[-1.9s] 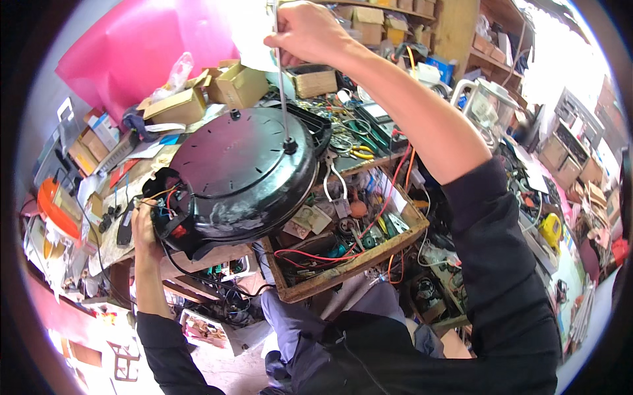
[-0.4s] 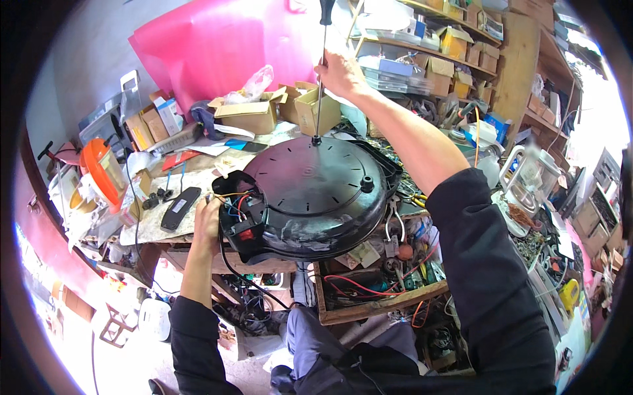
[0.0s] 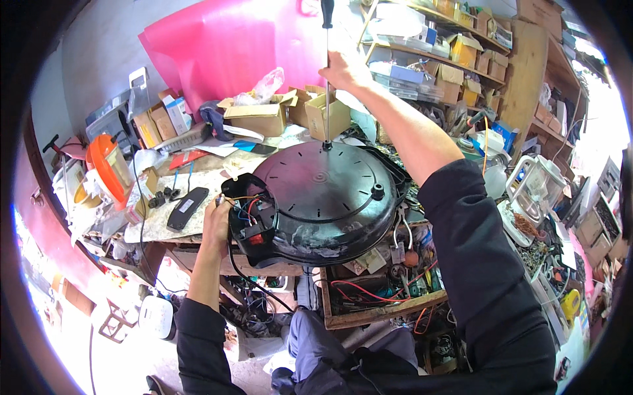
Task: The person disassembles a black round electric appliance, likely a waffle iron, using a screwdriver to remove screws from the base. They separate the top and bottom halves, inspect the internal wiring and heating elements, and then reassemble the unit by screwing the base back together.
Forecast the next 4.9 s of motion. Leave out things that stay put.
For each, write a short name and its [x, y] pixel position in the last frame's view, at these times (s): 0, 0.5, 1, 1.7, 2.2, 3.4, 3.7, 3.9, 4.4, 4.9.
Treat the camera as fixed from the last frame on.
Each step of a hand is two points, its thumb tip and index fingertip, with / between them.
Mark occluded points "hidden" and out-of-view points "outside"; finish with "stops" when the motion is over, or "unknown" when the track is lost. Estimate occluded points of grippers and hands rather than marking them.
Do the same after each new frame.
long black-handled screwdriver: [327, 67] [333, 73] [329, 69] [328, 67] [333, 64] [306, 72] [275, 83] [299, 74] [422, 146] hidden
left hand: [231, 199]/[239, 198] [231, 200]/[233, 201] [233, 199]/[243, 198] [231, 197]/[241, 197] [231, 199]/[236, 202] [197, 190]/[195, 176] [233, 183]/[234, 170] [227, 180]/[228, 175] [222, 189]/[224, 185] [234, 231]/[210, 205]
right hand: [320, 68]/[322, 64] [327, 72]/[331, 70] [317, 78]/[321, 68] [319, 71]/[324, 67] [328, 69]/[324, 61] [312, 60]/[315, 50] [287, 66]/[290, 55] [311, 57]/[316, 46] [425, 148]/[425, 143] [416, 168]/[414, 166]

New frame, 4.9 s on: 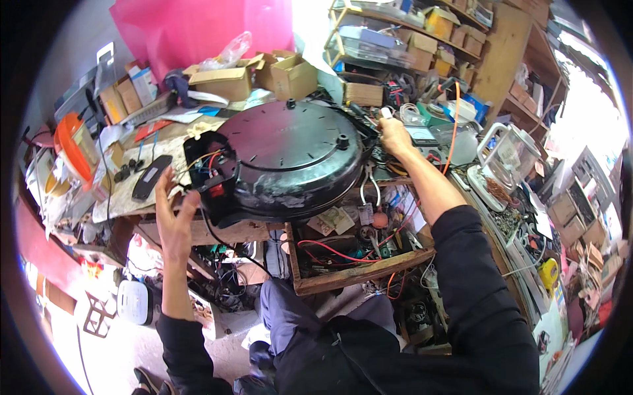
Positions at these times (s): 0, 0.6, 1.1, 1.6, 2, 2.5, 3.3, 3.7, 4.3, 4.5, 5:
black round electric appliance: [280, 163] [280, 163] [286, 158] [286, 152] [287, 138] [299, 142] [286, 139] [286, 143] [280, 146] [274, 139] [253, 119]
small screwdriver with amber and red handle: hidden hidden hidden hidden hidden hidden hidden [398, 106] [360, 22] [430, 4] [375, 117]
left hand: [194, 192]/[171, 169] [228, 211]/[187, 164] [266, 225]/[270, 175] [271, 217]/[264, 170] [267, 195]/[272, 150] [264, 180]/[283, 142] [264, 183]/[276, 145] [273, 183]/[286, 149] [269, 183]/[286, 148] [265, 174]/[277, 134] [234, 160]/[235, 122]
right hand: [383, 130]/[381, 129] [379, 133]/[375, 132] [374, 144]/[369, 144] [369, 120]/[373, 124] [371, 89]/[367, 97] [383, 109]/[378, 117] [381, 130]/[381, 128] [402, 101]/[405, 104] outside outside [369, 117]/[382, 123]

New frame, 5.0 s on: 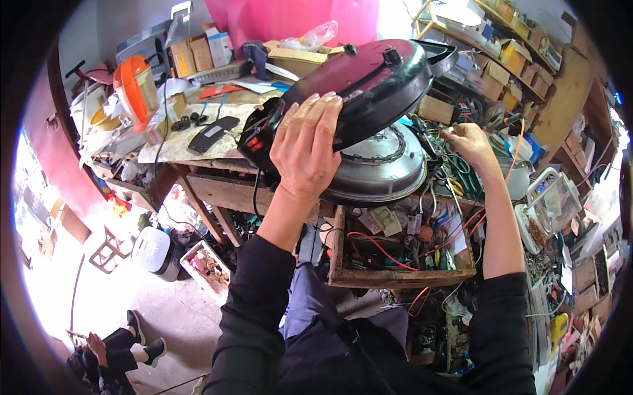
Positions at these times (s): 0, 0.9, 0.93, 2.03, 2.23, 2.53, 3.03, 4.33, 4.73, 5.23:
black round electric appliance: [351, 101] [367, 117] [368, 118] [356, 137] [360, 139] [357, 135] [353, 144] [358, 153] [357, 152] [350, 151]
small screwdriver with amber and red handle: [447, 133] [443, 148] [444, 147] hidden hidden hidden hidden [497, 100] [460, 89] [445, 73]
left hand: [318, 135]/[335, 98] [330, 150]/[346, 115] [327, 151]/[347, 117] [365, 170]/[377, 144] [299, 168]/[281, 142] [282, 155]/[271, 139] [278, 154]/[268, 139] [290, 178]/[263, 148] [299, 185]/[261, 148] [308, 202]/[252, 154]
right hand: [443, 132]/[452, 141] [428, 152]/[427, 157] [425, 151]/[425, 155] [464, 133]/[452, 141] [458, 131]/[451, 141] [455, 117]/[450, 125] [445, 147]/[443, 154] [515, 45]/[513, 66] [470, 23]/[474, 46] [434, 83]/[432, 84]

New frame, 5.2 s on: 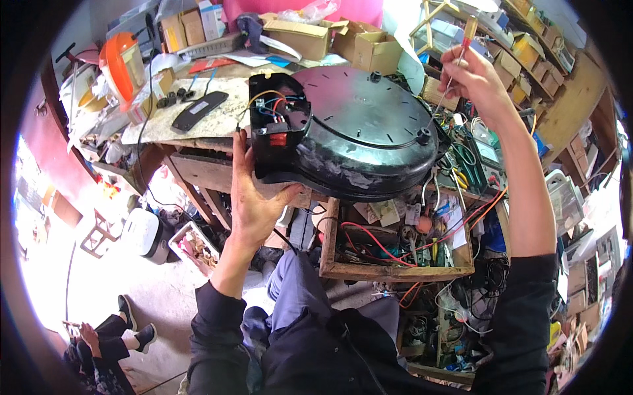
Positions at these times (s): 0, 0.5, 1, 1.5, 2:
black round electric appliance: [346, 133] [346, 133] [346, 133] [339, 133] [341, 107]
small screwdriver with amber and red handle: [461, 54] [460, 65] [442, 54] [438, 57] [415, 31]
left hand: [298, 188]/[236, 132] [291, 154]/[272, 127] [435, 106]/[434, 109] [432, 101]/[427, 107] [421, 63]/[418, 61]
right hand: [448, 63]/[445, 64] [439, 81]/[440, 90] [433, 89]/[435, 97] [440, 126]/[441, 126] [434, 85]/[438, 91]

